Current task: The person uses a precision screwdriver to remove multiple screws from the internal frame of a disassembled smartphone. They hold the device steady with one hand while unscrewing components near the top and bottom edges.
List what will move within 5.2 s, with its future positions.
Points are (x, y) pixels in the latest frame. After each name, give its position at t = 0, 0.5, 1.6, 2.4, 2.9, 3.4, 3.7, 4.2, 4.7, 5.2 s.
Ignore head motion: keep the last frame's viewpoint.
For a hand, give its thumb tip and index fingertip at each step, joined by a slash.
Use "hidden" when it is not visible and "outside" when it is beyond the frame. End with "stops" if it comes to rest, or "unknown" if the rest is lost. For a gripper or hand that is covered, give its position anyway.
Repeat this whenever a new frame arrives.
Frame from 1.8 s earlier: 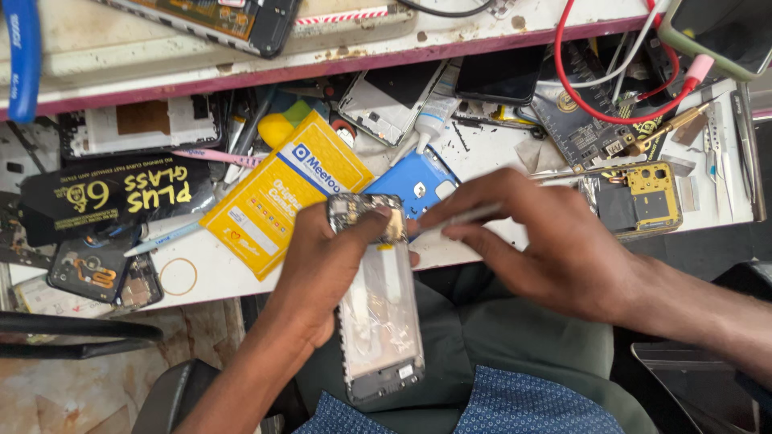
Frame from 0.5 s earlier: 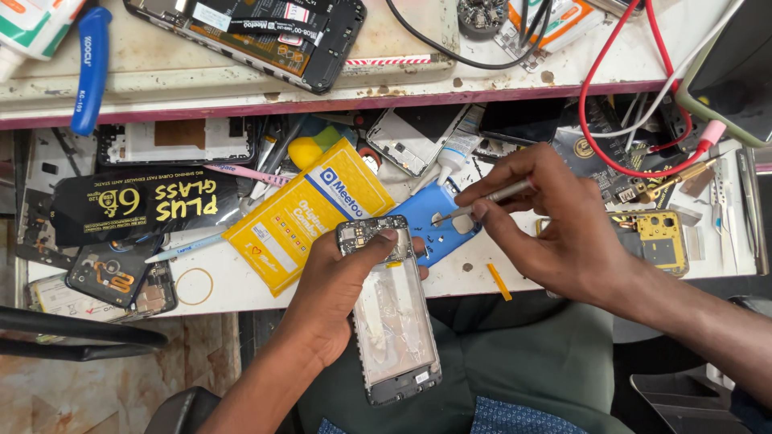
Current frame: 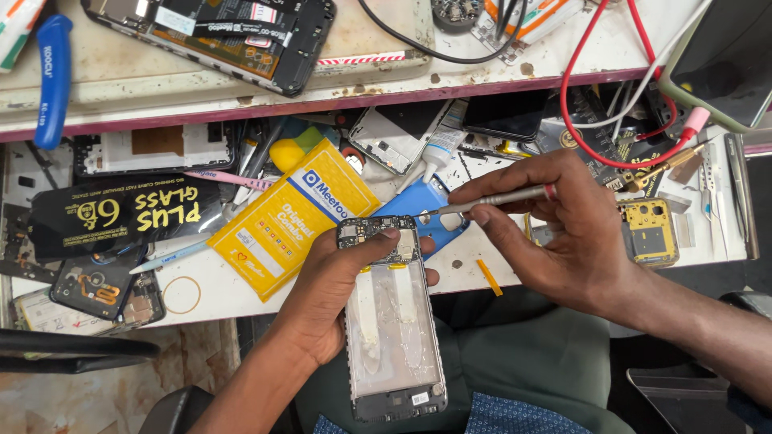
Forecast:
silver precision screwdriver with red cap: (489, 201) (488, 204) (496, 220) (499, 249) (508, 252) (517, 254) (517, 255) (517, 252) (507, 204) (501, 194)
left hand: (394, 233)/(410, 225) (398, 235)/(419, 227) (415, 245)/(426, 227) (410, 246)/(426, 235) (410, 251)/(429, 238) (409, 251)/(429, 246) (409, 253)/(429, 248) (409, 253)/(430, 246) (414, 257)/(431, 244) (415, 253)/(432, 239)
right hand: (484, 214)/(505, 180) (484, 216)/(503, 183) (478, 228)/(507, 197) (491, 264)/(512, 247) (498, 269)/(532, 248) (503, 271)/(540, 237) (502, 269)/(540, 237) (502, 269)/(528, 233) (507, 213)/(525, 167) (502, 205)/(514, 160)

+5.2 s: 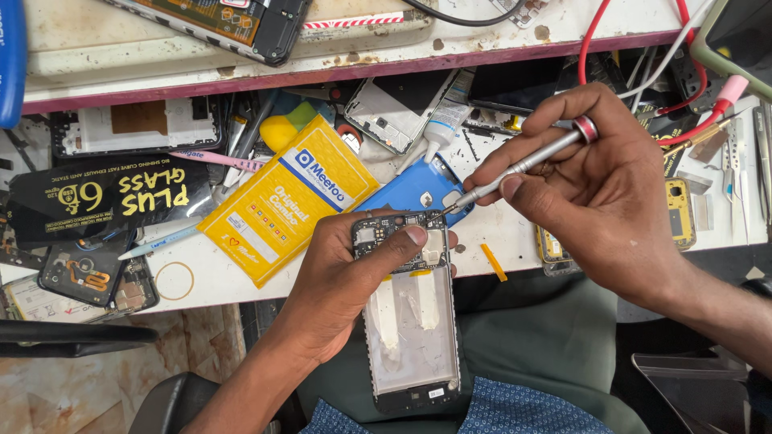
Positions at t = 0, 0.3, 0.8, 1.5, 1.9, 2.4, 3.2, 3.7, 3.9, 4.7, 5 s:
disassembled smartphone frame: (407, 310) (408, 309) (408, 308) (411, 323) (410, 324) (410, 323) (427, 323) (437, 333) (433, 333) (359, 308) (358, 308)
silver precision screwdriver with red cap: (516, 170) (525, 169) (521, 197) (513, 230) (510, 231) (505, 233) (508, 210) (532, 221) (517, 209) (516, 203) (483, 200)
left hand: (421, 235)/(440, 220) (420, 230)/(435, 220) (420, 234)/(432, 229) (411, 222)/(430, 212) (405, 218)/(427, 212) (405, 220)/(427, 208) (426, 223)/(446, 225) (451, 236)/(464, 225) (442, 235)/(456, 220) (372, 213)/(386, 223) (370, 209)/(381, 221)
right hand: (517, 182)/(531, 131) (523, 178)/(543, 125) (510, 206)/(546, 167) (497, 236)/(534, 207) (495, 242)/(512, 212) (490, 244)/(512, 215) (478, 271)/(490, 190) (490, 259)/(504, 191) (509, 249)/(509, 191) (481, 220)/(527, 185) (470, 212)/(482, 194)

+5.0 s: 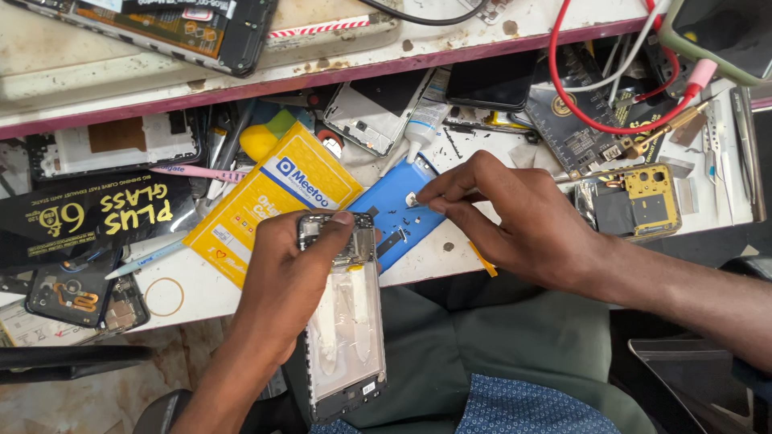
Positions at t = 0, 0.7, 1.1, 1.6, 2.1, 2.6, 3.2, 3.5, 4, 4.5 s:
disassembled smartphone frame: (341, 315) (349, 317) (356, 305) (364, 294) (367, 297) (376, 309) (385, 305) (389, 308) stops
silver precision screwdriver with red cap: (458, 200) (451, 208) (460, 186) (469, 181) (467, 180) (457, 215) (454, 192) (459, 190) (462, 195) (459, 197)
left hand: (348, 215)/(361, 226) (359, 226)/(372, 246) (361, 217)/(378, 228) (371, 217)/(391, 218) (373, 219)/(394, 218) (383, 224)/(402, 221) (385, 219)/(395, 207) (394, 222)/(410, 211) stops
right hand: (447, 213)/(456, 194) (434, 226)/(445, 202) (454, 192)/(473, 168) (462, 187)/(484, 160) (461, 187)/(481, 158) (435, 255)/(449, 210) (441, 235)/(437, 170) (448, 226)/(439, 167) (444, 225)/(448, 172) (440, 246)/(444, 178)

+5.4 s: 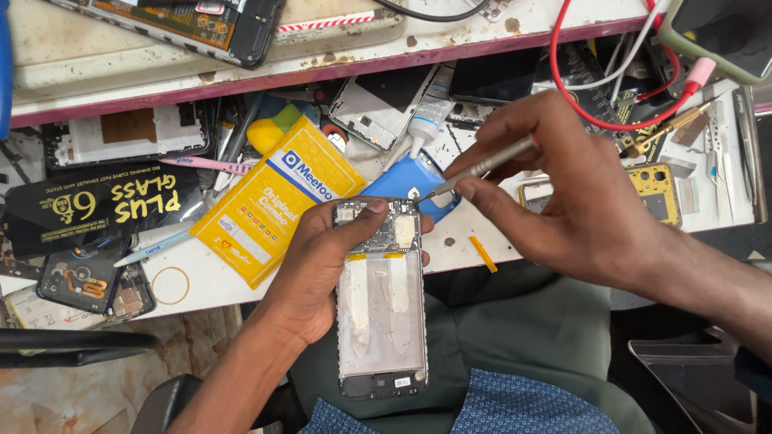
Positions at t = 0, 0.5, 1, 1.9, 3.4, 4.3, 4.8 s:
disassembled smartphone frame: (381, 298) (376, 298) (373, 299) (370, 296) (371, 293) (391, 310) (390, 314)
silver precision screwdriver with red cap: (480, 169) (488, 157) (485, 162) (484, 164) (469, 229) (470, 194) (463, 205)
left hand: (383, 208)/(403, 197) (377, 205)/(398, 196) (374, 205)/(394, 194) (393, 216)/(402, 201) (410, 231)/(410, 218) (419, 248)/(418, 213) (420, 247)/(412, 214)
right hand: (472, 186)/(498, 133) (480, 173)/(506, 117) (478, 180)/(502, 120) (475, 178)/(500, 118) (459, 239)/(487, 214) (464, 236)/(469, 174) (440, 240)/(459, 185)

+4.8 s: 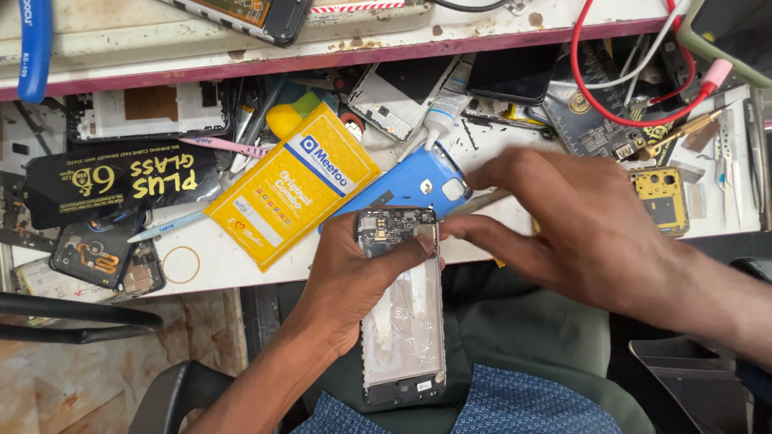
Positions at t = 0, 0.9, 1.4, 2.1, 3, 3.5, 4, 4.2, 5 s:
disassembled smartphone frame: (402, 306) (351, 309) (354, 317) (367, 295) (403, 309) (402, 313) stops
silver precision screwdriver with red cap: (482, 201) (442, 172) (437, 174) (465, 151) (477, 186) stops
left hand: (435, 241)/(428, 209) (376, 246)/(371, 219) (370, 249)/(369, 218) (382, 233)/(382, 210) (436, 255)/(436, 218) (435, 260)/(437, 225) stops
right hand: (457, 235)/(481, 180) (425, 189)/(445, 148) (425, 197)/(428, 166) (458, 156)/(473, 121) (464, 196)/(485, 153) (460, 196)/(483, 152) (461, 198)/(480, 155) stops

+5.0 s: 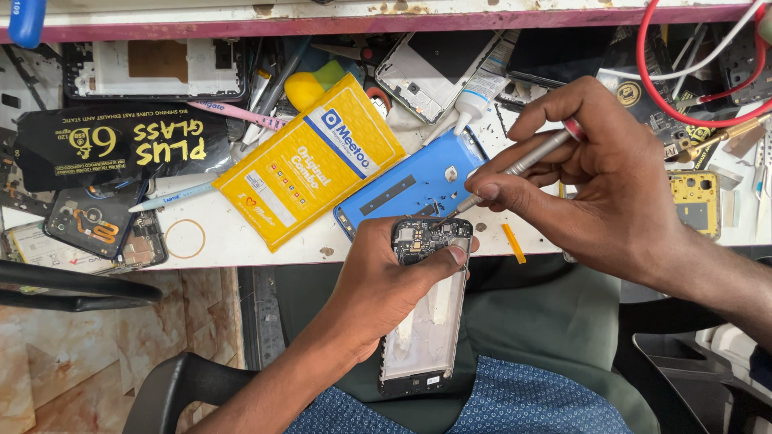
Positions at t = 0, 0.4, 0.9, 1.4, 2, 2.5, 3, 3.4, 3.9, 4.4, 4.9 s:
silver precision screwdriver with red cap: (516, 171) (516, 171) (515, 171) (514, 172) (519, 171) (520, 164) (521, 192) (518, 195) (519, 177) (516, 179) (520, 165)
left hand: (466, 253)/(467, 215) (467, 252)/(468, 215) (467, 253)/(465, 211) (470, 252)/(469, 213) (469, 252)/(468, 217) (465, 251)/(458, 211) (469, 248)/(467, 213) (470, 246)/(467, 212) (467, 248)/(461, 207) (471, 250)/(461, 210) (458, 238)/(462, 215)
right hand: (495, 181)/(522, 135) (496, 180)/(523, 132) (497, 180)/(523, 131) (493, 180)/(521, 133) (495, 179)/(525, 133) (503, 165)/(533, 121) (487, 210)/(480, 190) (487, 209)/(483, 191) (507, 182)/(540, 133) (501, 186)/(532, 135) (505, 170)/(536, 121)

